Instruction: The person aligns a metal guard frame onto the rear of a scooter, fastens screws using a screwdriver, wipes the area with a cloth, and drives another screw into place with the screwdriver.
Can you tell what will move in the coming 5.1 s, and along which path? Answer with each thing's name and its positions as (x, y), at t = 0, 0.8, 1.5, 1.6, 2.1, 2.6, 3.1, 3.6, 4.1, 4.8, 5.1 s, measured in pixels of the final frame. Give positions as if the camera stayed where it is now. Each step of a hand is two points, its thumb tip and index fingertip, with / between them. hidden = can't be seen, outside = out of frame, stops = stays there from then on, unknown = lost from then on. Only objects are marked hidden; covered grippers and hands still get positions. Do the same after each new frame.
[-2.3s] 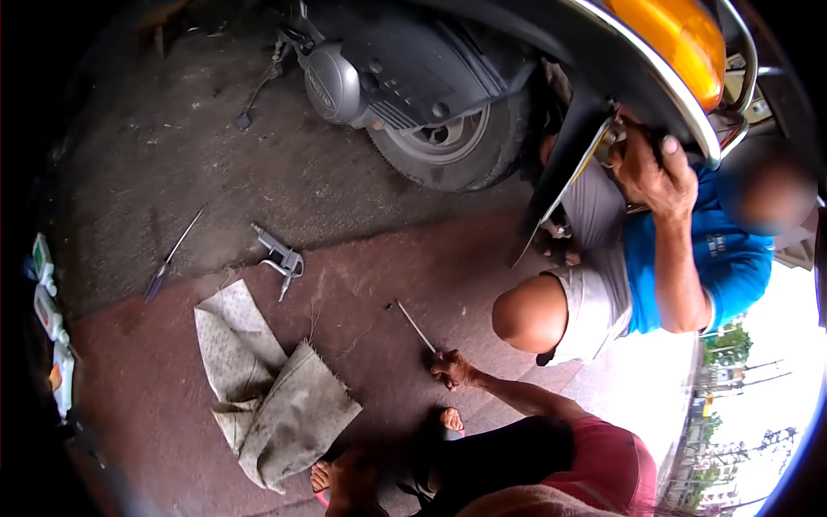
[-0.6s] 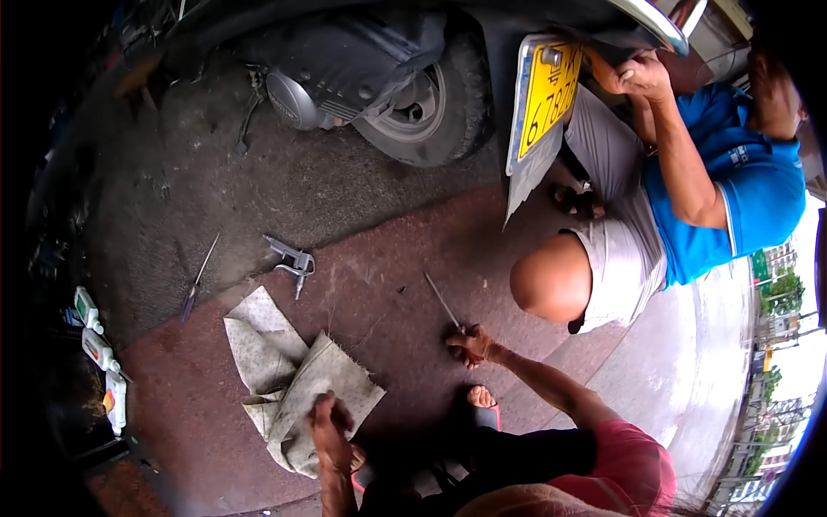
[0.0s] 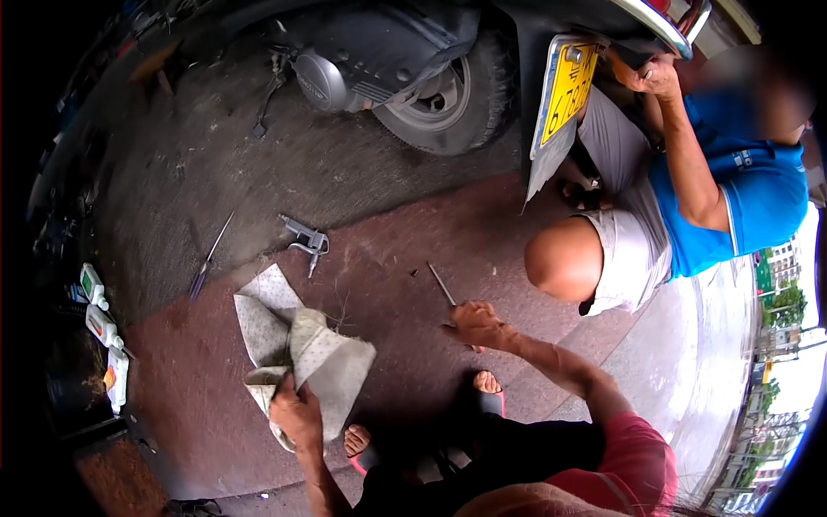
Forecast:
white patterned cloth: (304, 362) (253, 307) (352, 187) (351, 185) (354, 172) (346, 175) (366, 182) (366, 177) (337, 151) (338, 144) (339, 143)
left hand: (302, 387)/(291, 372) (316, 380)/(309, 378) (331, 331)/(325, 327) (346, 335)/(341, 333) (376, 358)/(373, 358) (369, 369)/(367, 372) (396, 376)/(393, 379) (399, 367)/(399, 371) (394, 372)/(392, 374) stops
right hand: (441, 333)/(459, 325) (244, 247)/(247, 247) (360, 63)/(371, 20) (370, 38)/(391, 2) (383, 48)/(407, 11) (403, 69)/(414, 44) (419, 27)/(462, 6) (430, 35)/outside (389, 38)/(408, 3) (374, 43)/(395, 4) (371, 35)/(393, 2)

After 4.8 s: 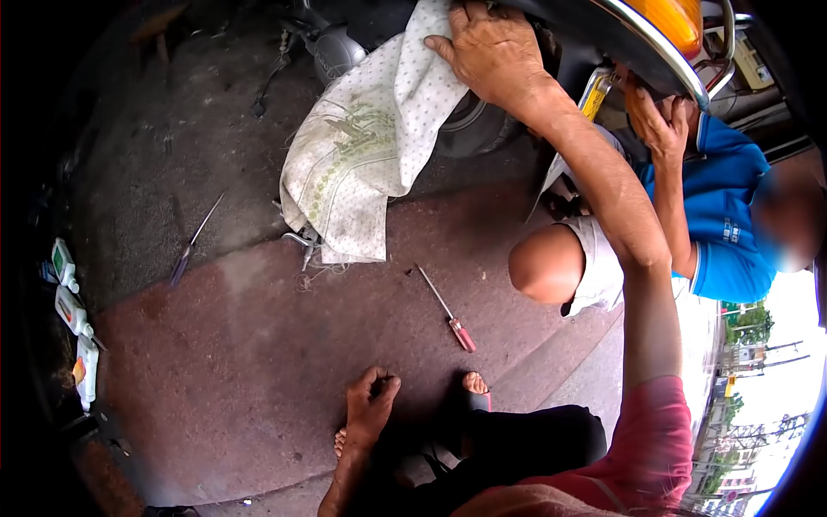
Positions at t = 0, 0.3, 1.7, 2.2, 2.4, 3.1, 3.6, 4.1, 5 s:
white patterned cloth: (368, 136) (368, 135) (326, 150) (385, 131) (395, 128) (402, 109) (256, 212) (402, 154) (154, 337)
left hand: (396, 380)/(392, 383) (400, 379)/(398, 383) (411, 379)/(407, 383) (405, 380)/(401, 383) (399, 377)/(396, 380) (405, 386)/(400, 390) (409, 388)/(406, 392) (409, 391)/(407, 394) (345, 330)/(341, 327)
right hand: (435, 38)/(465, 4) (434, 29)/(463, 1) (346, 203)/(340, 131) (457, 46)/(505, 1) (469, 51)/(529, 11) (493, 69)/(533, 65) (301, 191)/(303, 171) (542, 60)/(539, 63) (181, 265)/(181, 229)

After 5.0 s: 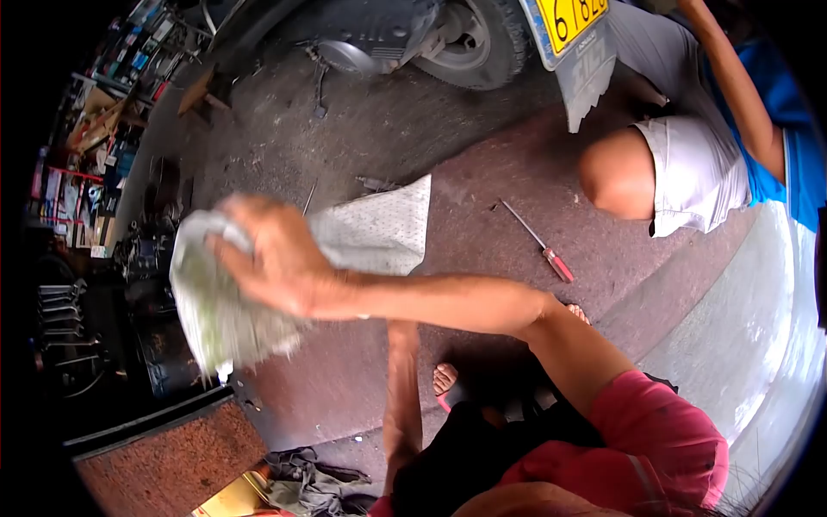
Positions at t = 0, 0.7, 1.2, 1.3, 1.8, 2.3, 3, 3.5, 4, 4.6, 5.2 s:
red-handled screwdriver: (540, 243) (540, 243) (538, 246) (540, 243) (619, 228) (624, 205) (619, 160) (613, 159) (617, 151) (634, 120) (631, 123)
white patterned cloth: (265, 304) (360, 289) stops
small black screw: hidden hidden (469, 247) (489, 226) (631, 132) (624, 113) (564, 54) (574, 59) (611, 35) (615, 6) (616, 22)
left hand: (407, 272)/(406, 270) (387, 322)/(388, 328) (476, 257)/(481, 241) (496, 232)/(498, 216) (631, 130)/(626, 126) (621, 99)/(624, 118) (563, 38)/(568, 64) (572, 40)/(571, 67) (616, 22)/(604, 42) outside/(623, 8) (612, 0)/(616, 26)
right hand: (218, 244)/(222, 228) (503, 313)/(503, 299) (545, 263)/(553, 249) (548, 261)/(553, 247) (639, 266)/(629, 245) (654, 248)/(648, 218) (658, 201)/(644, 175) (658, 199)/(641, 177) (670, 187)/(647, 185) (680, 163)/(667, 156) (677, 162)/(663, 159)

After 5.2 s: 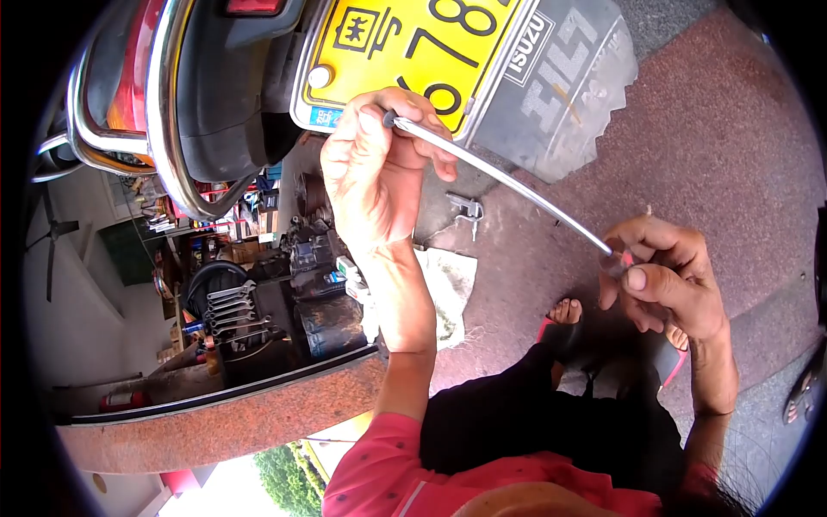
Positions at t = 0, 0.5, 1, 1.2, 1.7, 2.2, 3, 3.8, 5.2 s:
red-handled screwdriver: (549, 207) (537, 217) (542, 178) (586, 130) (635, 108) (503, 150) (422, 147) (411, 133) (409, 119)
small black screw: (389, 119) (383, 125) (374, 71) (444, 8) outside (359, 91) (266, 101) (266, 107) (256, 116)
left hand: (344, 114)/(406, 111) (346, 129)/(404, 123) (400, 113)/(395, 98) (215, 176)/(140, 222) (272, 111)/(144, 186) (264, 127)/(152, 187) (264, 112)/(144, 226) (269, 121)/(158, 220) (347, 88)/(376, 104)
right hand: (630, 272)/(609, 260) (611, 280)/(598, 271) (627, 250)/(605, 238) (661, 211)/(640, 201) (681, 187)/(662, 169) (576, 195)/(564, 176) (499, 176)/(483, 136) (497, 121)/(487, 109) (540, 123)/(514, 171)

